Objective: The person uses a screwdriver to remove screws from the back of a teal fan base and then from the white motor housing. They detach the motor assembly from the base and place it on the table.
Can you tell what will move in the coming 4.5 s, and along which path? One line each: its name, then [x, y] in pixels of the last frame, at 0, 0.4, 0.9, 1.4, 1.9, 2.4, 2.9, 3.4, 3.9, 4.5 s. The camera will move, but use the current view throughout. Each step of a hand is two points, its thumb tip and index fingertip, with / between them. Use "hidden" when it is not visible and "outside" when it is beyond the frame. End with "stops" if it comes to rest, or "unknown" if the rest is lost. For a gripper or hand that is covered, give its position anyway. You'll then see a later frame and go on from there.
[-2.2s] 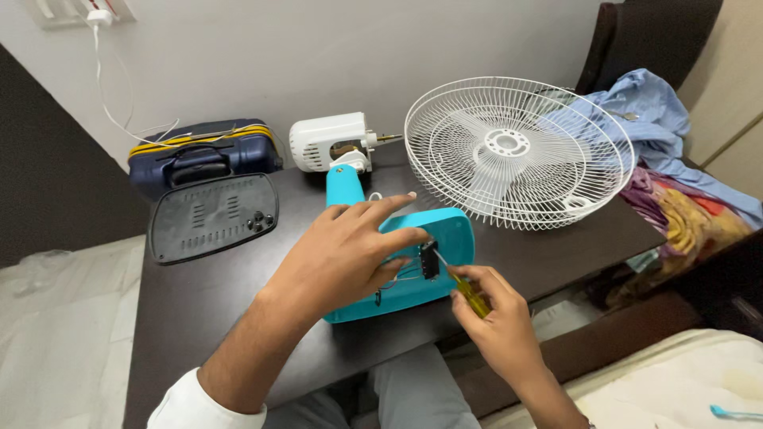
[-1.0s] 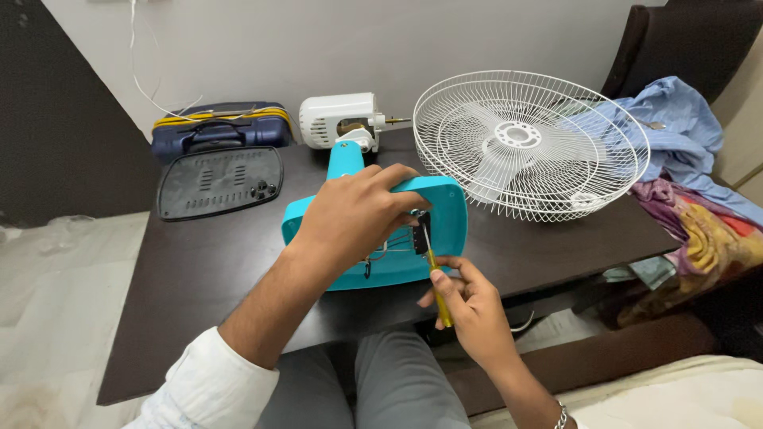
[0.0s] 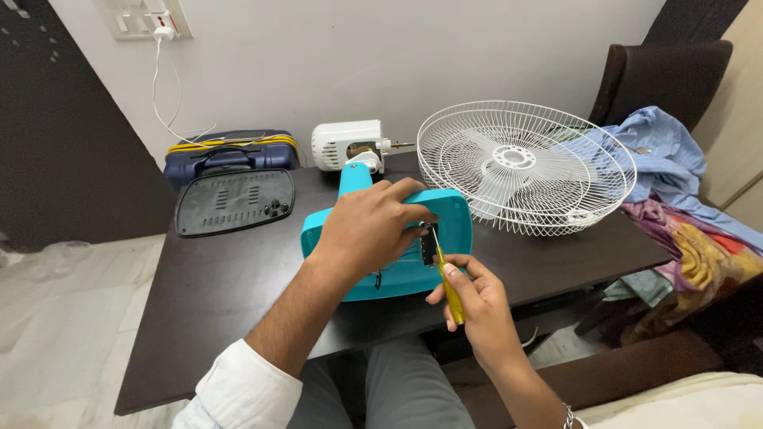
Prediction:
yellow-handled screwdriver: [446, 274] [448, 278] [451, 267] [436, 255] [443, 260] [446, 268] [451, 266] [454, 265] [459, 256] [448, 261]
right hand: [450, 267]/[436, 261] [450, 262]/[446, 257] [444, 270]/[464, 271] [418, 277]/[431, 263] [435, 293]/[452, 290] [435, 299]/[451, 302] [441, 288]/[452, 293] [455, 290]/[453, 288] [455, 276]/[467, 268] [447, 292]/[454, 286]

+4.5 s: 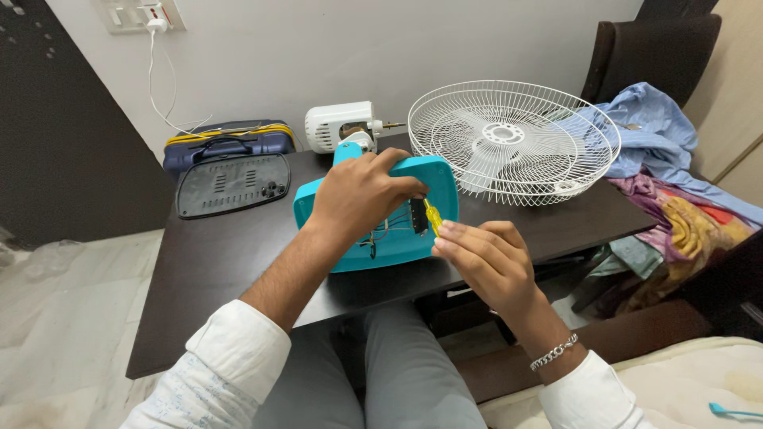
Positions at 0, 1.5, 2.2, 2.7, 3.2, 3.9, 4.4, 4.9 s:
yellow-handled screwdriver: [435, 220] [445, 231] [446, 232] [446, 232] [439, 235] [437, 232] [436, 223] [441, 230]
right hand: [435, 250]/[440, 242] [440, 249]/[466, 252] [441, 244]/[467, 249] [441, 241]/[467, 248] [428, 250]/[458, 256] [427, 254]/[444, 250] [442, 247]/[435, 236] [429, 262]/[433, 239]

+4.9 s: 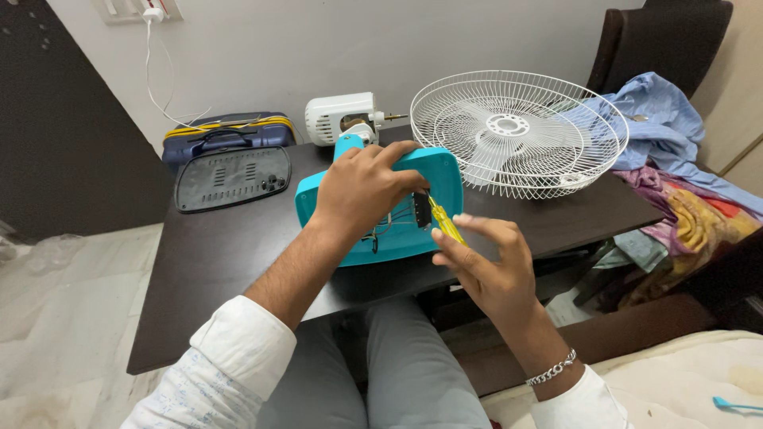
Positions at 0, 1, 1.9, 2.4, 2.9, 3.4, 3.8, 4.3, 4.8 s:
left hand: [417, 190]/[419, 187] [416, 188]/[422, 187] [425, 193]/[439, 188] [426, 192]/[438, 186] [417, 193]/[442, 191] [426, 193]/[441, 190] [422, 195]/[444, 192] [425, 195]/[437, 191] [433, 200]/[434, 188]
right hand: [432, 255]/[436, 231] [431, 248]/[443, 231] [456, 243]/[453, 234] [449, 235]/[457, 218] [450, 245]/[446, 232] [450, 242]/[467, 233] [455, 241]/[455, 233] [452, 249]/[454, 247] [445, 248]/[456, 236]

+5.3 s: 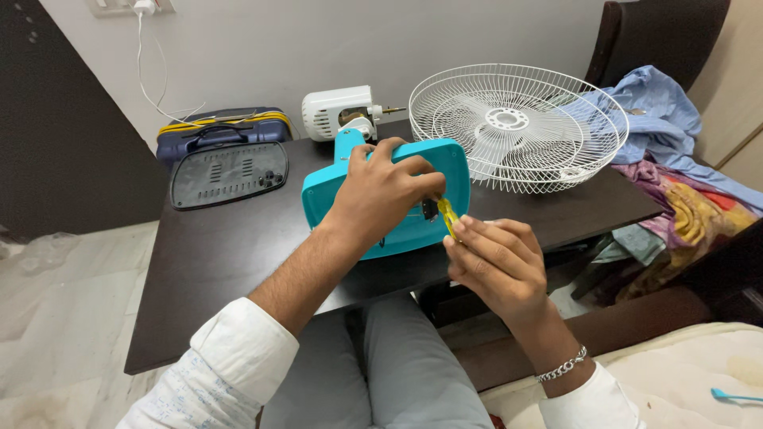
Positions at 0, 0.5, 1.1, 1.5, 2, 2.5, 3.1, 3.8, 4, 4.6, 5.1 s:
yellow-handled screwdriver: [449, 217] [455, 215] [456, 215] [469, 222] [465, 214] [459, 217] [455, 214] [460, 212] [462, 211] [451, 218] [442, 220]
left hand: [432, 193]/[435, 186] [428, 187]/[437, 184] [428, 188]/[435, 180] [420, 175]/[446, 151] [427, 178]/[440, 145] [429, 181]/[440, 155] [430, 180]/[440, 155] [430, 182]/[440, 148] [431, 184]/[441, 152] [427, 186]/[430, 180] [427, 183]/[429, 179]
right hand: [448, 246]/[447, 240] [458, 242]/[451, 239] [457, 239]/[458, 226] [470, 234]/[488, 214] [467, 230]/[483, 221] [458, 232]/[468, 222] [452, 235]/[458, 206] [456, 223]/[474, 187] [458, 221]/[477, 185] [445, 244]/[464, 221] [441, 256]/[435, 246]

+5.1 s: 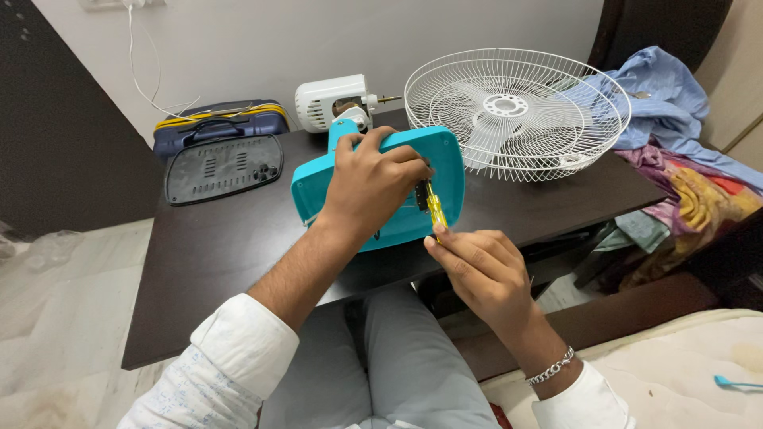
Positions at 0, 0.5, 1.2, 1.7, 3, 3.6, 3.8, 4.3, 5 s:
yellow-handled screwdriver: [436, 211] [442, 207] [444, 206] [448, 209] [460, 213] [502, 198] [500, 200] [447, 218] [449, 217]
right hand: [436, 248]/[430, 238] [448, 236]/[448, 226] [451, 233]/[452, 223] [448, 230]/[452, 209] [443, 226]/[465, 198] [527, 200]/[492, 214] [526, 199]/[491, 218] [427, 207]/[452, 207] [426, 202]/[443, 211]

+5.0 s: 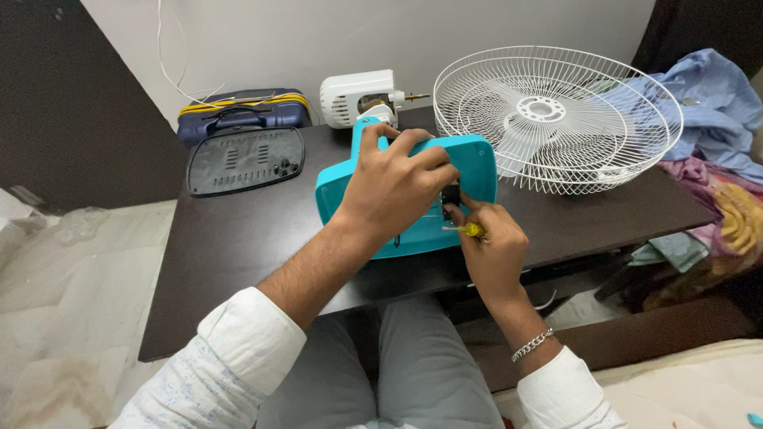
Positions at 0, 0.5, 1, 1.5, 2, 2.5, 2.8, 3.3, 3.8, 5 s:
yellow-handled screwdriver: [471, 229] [470, 232] [470, 233] [471, 236] [361, 286] [303, 297] [311, 289] [386, 261] [462, 255] [428, 237]
teal fan base with white motor: [408, 198] [407, 197] [408, 196] [411, 202] [410, 196] [410, 196] [410, 196] [410, 196] [385, 198] [413, 191]
small metal screw: hidden hidden hidden [334, 145] [257, 168] [206, 183] [183, 190] stops
left hand: [441, 174]/[446, 174] [434, 175]/[447, 175] [442, 173]/[441, 174] [347, 150]/[342, 141] [196, 187]/[195, 178] [192, 189]/[195, 183] [182, 176]/[184, 171] [286, 170]/[289, 155] [403, 199]/[411, 158] [393, 195]/[384, 192]
right hand: [448, 211]/[466, 222] [449, 211]/[468, 223] [448, 213]/[468, 224] [449, 211]/[467, 225] [334, 262]/[357, 272] [291, 306]/[308, 297] [299, 298]/[318, 301] [392, 271]/[395, 259] [469, 266]/[464, 240] [429, 240]/[421, 214]

